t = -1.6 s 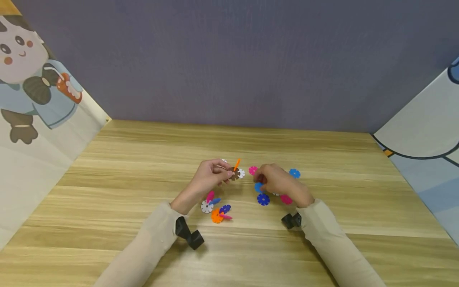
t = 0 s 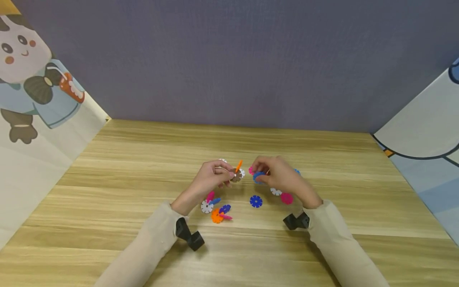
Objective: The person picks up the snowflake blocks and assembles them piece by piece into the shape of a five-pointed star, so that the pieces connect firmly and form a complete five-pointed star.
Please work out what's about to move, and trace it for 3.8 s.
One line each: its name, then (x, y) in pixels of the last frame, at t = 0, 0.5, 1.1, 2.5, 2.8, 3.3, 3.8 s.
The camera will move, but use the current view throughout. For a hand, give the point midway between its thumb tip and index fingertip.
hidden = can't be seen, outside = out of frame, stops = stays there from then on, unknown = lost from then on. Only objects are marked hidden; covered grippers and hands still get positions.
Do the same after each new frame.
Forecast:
joined brown and orange snowflake blocks: (237, 171) (239, 172) (238, 177) (237, 176) (233, 176) (231, 183) (232, 194)
light blue snowflake block: (258, 177) (253, 174) (249, 177) (243, 179) (240, 177) (236, 187) (237, 199)
left hand: (235, 174) (237, 175) (238, 180) (236, 179) (231, 178) (229, 183) (231, 195)
right hand: (256, 178) (254, 174) (251, 177) (248, 180) (251, 176) (254, 168) (254, 169)

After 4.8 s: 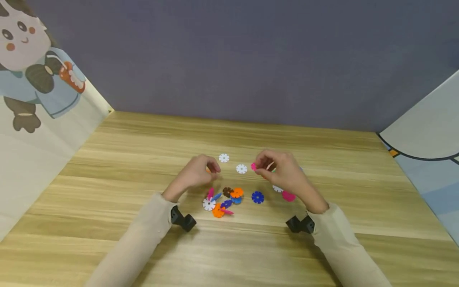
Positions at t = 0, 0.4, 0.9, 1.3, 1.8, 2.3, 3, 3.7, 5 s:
orange snowflake block: (209, 170) (207, 176) (208, 172) (210, 170) (219, 167) (228, 170) (237, 173) stops
dark blue snowflake block: (257, 197) (257, 197) (257, 197) (258, 197) (261, 195) (260, 180) (253, 173) (251, 168) (249, 167)
left hand: (221, 177) (212, 170) (210, 178) (210, 174) (221, 166) (230, 168) (239, 172) stops
right hand: (258, 170) (261, 179) (261, 189) (259, 196) (262, 194) (263, 180) (257, 173) (253, 170) (263, 167)

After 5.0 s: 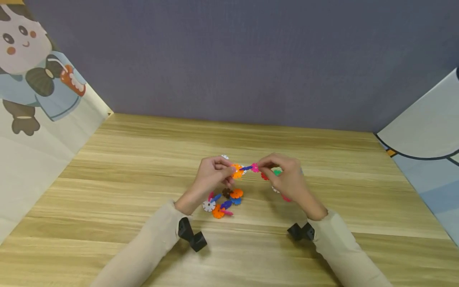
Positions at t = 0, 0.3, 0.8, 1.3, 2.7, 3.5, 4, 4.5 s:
orange snowflake block: (237, 171) (238, 169) (240, 170) (240, 169) (243, 163) (247, 167) (246, 166) (243, 166)
dark blue snowflake block: (247, 168) (246, 163) (245, 160) (243, 159) (247, 153) (253, 159) (252, 158) (249, 156)
magenta snowflake block: (286, 197) (286, 197) (286, 197) (288, 195) (270, 173) (261, 166) (258, 163) (253, 163)
left hand: (237, 170) (237, 169) (240, 173) (239, 173) (241, 164) stops
right hand: (260, 168) (275, 163) (281, 178) (288, 193) (273, 175) (264, 169) (259, 167) (257, 163)

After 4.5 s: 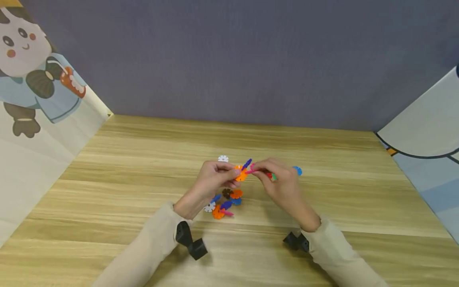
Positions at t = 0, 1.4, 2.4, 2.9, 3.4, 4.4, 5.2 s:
orange snowflake block: (240, 174) (217, 171) (213, 174) stops
dark blue snowflake block: (247, 164) (221, 163) (213, 168) (207, 169) stops
magenta snowflake block: (250, 172) (226, 168) (219, 173) (214, 170) stops
left hand: (242, 173) (216, 171) (208, 178) (204, 179) (205, 160) (227, 154) (220, 159)
right hand: (254, 172) (241, 195) (245, 190) (262, 188) (280, 178) (242, 161) (243, 167)

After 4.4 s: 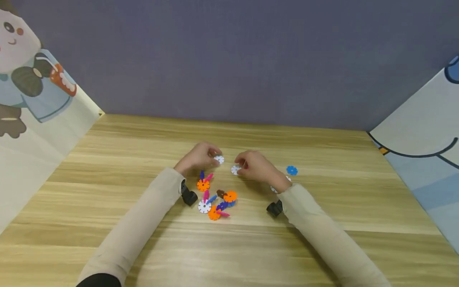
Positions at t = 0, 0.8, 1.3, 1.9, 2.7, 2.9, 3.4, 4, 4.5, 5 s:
white snowflake block: (219, 159) (213, 164) (210, 160) (223, 163) (237, 170) stops
white snowflake block: (236, 170) (238, 173) (245, 176) (252, 168) (245, 167) (245, 167) (245, 169) (247, 163) (243, 163) (236, 159)
left hand: (222, 160) (215, 165) (211, 157) (225, 162) (238, 168) (238, 169) (240, 170) (239, 169) (237, 172) (235, 171)
right hand: (238, 168) (239, 174) (247, 174) (253, 170) (249, 168) (248, 168) (248, 169) (265, 163) (279, 166) (282, 185)

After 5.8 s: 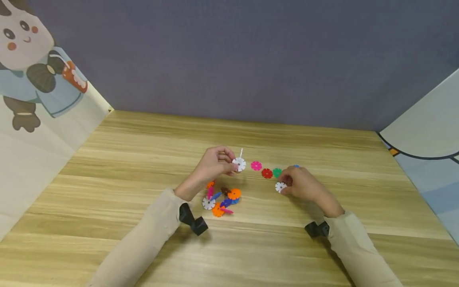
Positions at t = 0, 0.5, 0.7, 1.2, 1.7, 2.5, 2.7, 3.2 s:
white snowflake block: (239, 164) (238, 165) (240, 166) (243, 168) (245, 171) stops
white snowflake block: (241, 153) (242, 154) (244, 155) (248, 159) (251, 161) stops
white snowflake block: (280, 187) (278, 184) (273, 181) (259, 167) (256, 168) stops
left hand: (238, 164) (238, 163) (241, 165) (244, 167) (246, 169) stops
right hand: (283, 189) (282, 184) (277, 180) (264, 169) (261, 170) (256, 172) (255, 173) (259, 172)

